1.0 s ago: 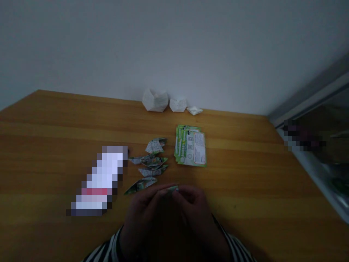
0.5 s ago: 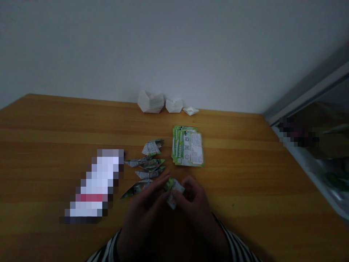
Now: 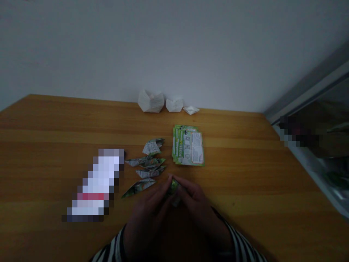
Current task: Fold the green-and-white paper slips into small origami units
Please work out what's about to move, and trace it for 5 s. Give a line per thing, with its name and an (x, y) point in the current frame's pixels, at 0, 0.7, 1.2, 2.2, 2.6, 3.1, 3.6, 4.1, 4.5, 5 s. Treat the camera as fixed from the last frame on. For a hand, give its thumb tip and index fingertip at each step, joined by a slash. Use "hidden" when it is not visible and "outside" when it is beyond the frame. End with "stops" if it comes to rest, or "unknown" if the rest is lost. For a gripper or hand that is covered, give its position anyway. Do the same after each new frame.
green-and-white paper slip: (174, 189) (175, 188) (175, 188) (166, 188) (172, 200) (176, 211) (170, 214) (168, 213) (167, 203) (173, 191)
left hand: (170, 198)/(174, 177) (168, 205)/(178, 185) (172, 204)/(182, 185) (171, 195)/(163, 199) (172, 196)/(173, 200) (176, 201)/(177, 207) (172, 196)/(171, 207) (175, 194)/(170, 207) (167, 191)/(166, 193) (167, 195)/(172, 184)
right hand: (176, 188)/(169, 177) (173, 186)/(173, 187) (174, 188)/(176, 186) (175, 188)/(173, 186) (175, 190)/(175, 195) (180, 193)/(172, 182) (170, 198)/(173, 211) (170, 201)/(171, 212) (171, 194)/(170, 200) (177, 197)/(172, 180)

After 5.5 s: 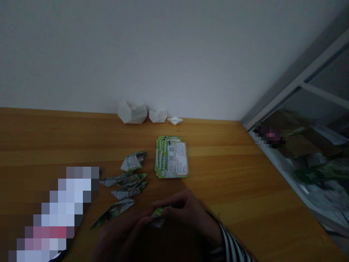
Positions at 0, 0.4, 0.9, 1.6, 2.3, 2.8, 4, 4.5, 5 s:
green-and-white paper slip: (158, 217) (158, 209) (157, 213) (152, 212) (154, 218) (154, 220) (172, 206) (144, 227) (151, 224)
left hand: (148, 220)/(154, 216) (147, 218)/(153, 213) (147, 220)/(151, 216) (146, 206)/(148, 203) (150, 207)/(152, 210) (149, 209)/(152, 204) (151, 222)/(156, 205) (144, 206)/(150, 223) (150, 213)/(155, 214)
right hand: (160, 214)/(153, 206) (160, 209)/(161, 208) (160, 220)/(164, 216) (160, 208)/(164, 212) (161, 211)/(166, 198) (149, 221)/(154, 195) (168, 208)/(168, 196) (165, 225)/(149, 210) (162, 221)/(152, 224)

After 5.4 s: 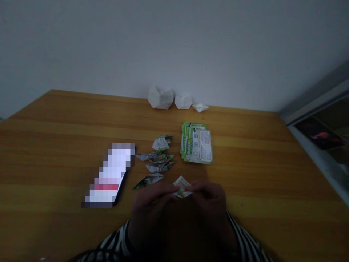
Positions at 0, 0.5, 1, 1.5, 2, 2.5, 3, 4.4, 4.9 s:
green-and-white paper slip: (182, 188) (182, 181) (180, 183) (190, 186) (188, 182) (185, 189) (180, 189) (180, 186) (179, 190)
left hand: (173, 193)/(179, 191) (177, 187)/(171, 192) (176, 182)/(168, 184) (182, 198)/(192, 193) (185, 195)/(190, 183) (182, 200)/(188, 184) (178, 188)/(185, 180) (179, 191)/(184, 182) (183, 195)/(180, 191)
right hand: (188, 194)/(188, 192) (187, 188)/(191, 194) (187, 184)/(193, 185) (184, 190)/(183, 183) (187, 188)/(185, 178) (185, 193)/(182, 179) (184, 196)/(178, 190) (185, 188)/(183, 188) (184, 192)/(183, 191)

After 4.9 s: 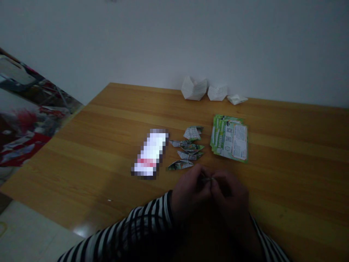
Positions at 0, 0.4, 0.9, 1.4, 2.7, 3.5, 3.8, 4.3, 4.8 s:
green-and-white paper slip: (208, 179) (211, 177) (212, 176) (216, 183) (219, 180) (212, 176) (211, 174) (207, 185) (225, 163)
folded green-and-white origami unit: (180, 166) (180, 166) (180, 166) (180, 166) (180, 166) (180, 166) (180, 166) (180, 166) (171, 173)
left hand: (212, 185)/(209, 180) (206, 169)/(206, 170) (204, 181)/(203, 182) (202, 182)/(203, 185) (206, 184)/(215, 184) (208, 177)/(204, 166) (210, 178)/(205, 163) (206, 179)/(207, 162) (182, 166)/(176, 155)
right hand: (213, 182)/(211, 181) (223, 172)/(221, 173) (216, 185)/(221, 176) (221, 189)/(215, 180) (225, 185)/(215, 182) (216, 178)/(221, 175) (215, 176)/(218, 168) (208, 185)/(209, 183) (224, 172)/(230, 165)

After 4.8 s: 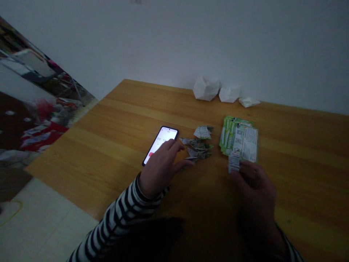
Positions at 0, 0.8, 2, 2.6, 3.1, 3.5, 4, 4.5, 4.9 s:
green-and-white paper slip: (234, 162) (223, 174) (233, 171) (232, 171) (233, 171) (234, 171) (234, 173) (233, 176) (238, 171)
folded green-and-white origami unit: (183, 167) (215, 168) (218, 155) (223, 161) (226, 162) (228, 165) (228, 166) (232, 174) (238, 170)
left hand: (193, 162)/(188, 151) (223, 173)/(223, 167) (217, 156)/(223, 152) (224, 168)/(227, 158) (221, 169)/(228, 156) (229, 176)/(230, 157) (233, 178)/(233, 165) (239, 193)/(239, 166) (209, 152)/(206, 147)
right hand: (233, 171)/(239, 165) (226, 175)/(221, 172) (233, 172)/(231, 172) (229, 176)/(228, 174) (230, 176)/(230, 176) (230, 176)/(228, 173) (228, 177)/(226, 171) (229, 183)/(227, 181) (236, 174)/(235, 171)

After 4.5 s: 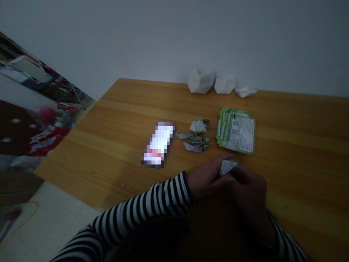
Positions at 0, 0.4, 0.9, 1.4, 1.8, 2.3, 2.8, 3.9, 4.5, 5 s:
green-and-white paper slip: (228, 167) (233, 162) (231, 164) (222, 168) (226, 165) (224, 166) (226, 168) (229, 168) (215, 170) (221, 169)
folded green-and-white origami unit: (226, 165) (232, 160) (230, 162) (221, 166) (225, 163) (223, 165) hidden (228, 166) (214, 168) (221, 167)
folded green-and-white origami unit: (196, 147) (196, 147) (203, 154) (214, 158) (214, 152) (218, 156) (227, 164) (233, 165) (217, 165) (225, 165)
folded green-and-white origami unit: (198, 140) (198, 140) (198, 140) (198, 140) (198, 140) (198, 140) (198, 140) (213, 162) (215, 157) (221, 156)
left hand: (234, 182)/(235, 157) (203, 145)/(201, 141) (199, 162)/(198, 162) (213, 177)/(217, 146) (215, 162)/(217, 141) (216, 168)/(221, 145) (226, 181)/(228, 151) (206, 165)/(210, 162) (211, 152)/(217, 148) (216, 158)/(223, 149)
right hand: (225, 174)/(223, 172) (232, 165)/(231, 162) (230, 167)/(230, 164) (219, 170)/(219, 163) (223, 167)/(223, 161) (220, 169)/(220, 165) (222, 173)/(223, 174) (232, 170)/(232, 157) (214, 171)/(213, 161) (223, 168)/(222, 162)

